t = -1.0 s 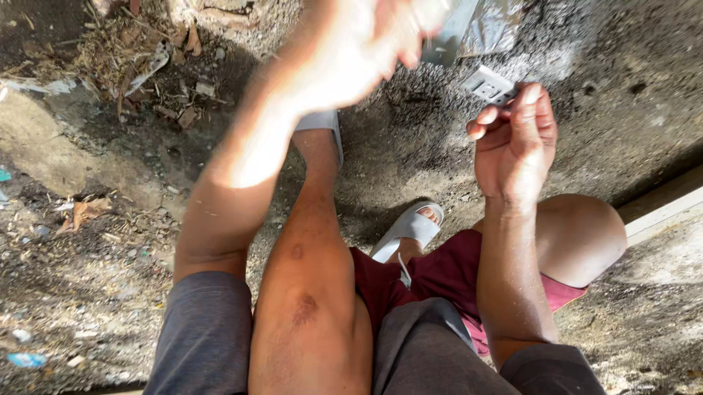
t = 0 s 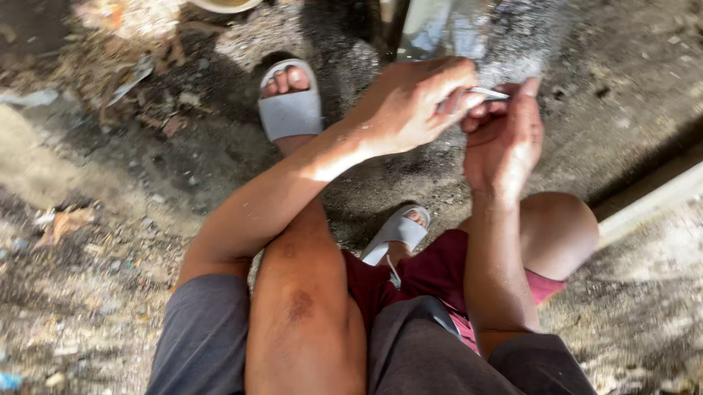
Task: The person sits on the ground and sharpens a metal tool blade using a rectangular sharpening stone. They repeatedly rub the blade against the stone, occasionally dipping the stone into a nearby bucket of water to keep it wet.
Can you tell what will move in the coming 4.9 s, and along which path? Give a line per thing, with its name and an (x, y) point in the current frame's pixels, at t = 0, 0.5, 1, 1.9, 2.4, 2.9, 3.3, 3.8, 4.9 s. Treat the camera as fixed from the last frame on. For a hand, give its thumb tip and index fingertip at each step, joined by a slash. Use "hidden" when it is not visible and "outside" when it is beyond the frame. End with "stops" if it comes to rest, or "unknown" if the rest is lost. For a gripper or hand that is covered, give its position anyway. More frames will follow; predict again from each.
slotted metal planer blade: (490, 94) hidden hidden (455, 114) (434, 98) (510, 55) (559, 48) (557, 59) (530, 53)
thin metal planer blade: hidden hidden hidden (402, 91) (394, 75) (403, 22) stops

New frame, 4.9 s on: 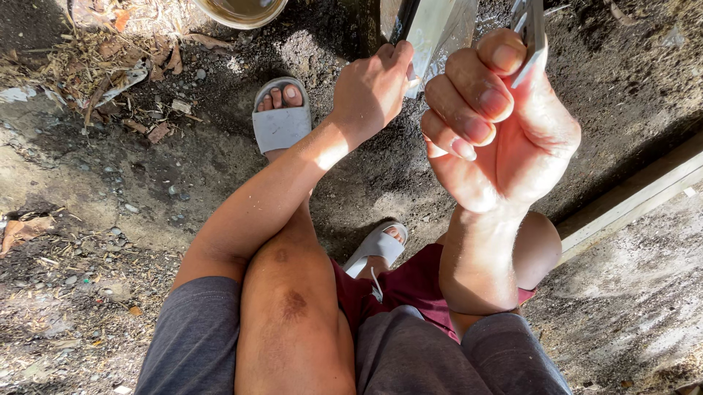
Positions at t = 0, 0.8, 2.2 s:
slotted metal planer blade: (532, 35) (448, 60) hidden
thin metal planer blade: (397, 32) (379, 72) (385, 116)
left hand: (403, 70)/(402, 57) (402, 70)/(385, 67) (415, 164)/(412, 159)
right hand: (538, 66)/(513, 95) (445, 74)/(467, 36) outside/(467, 17)

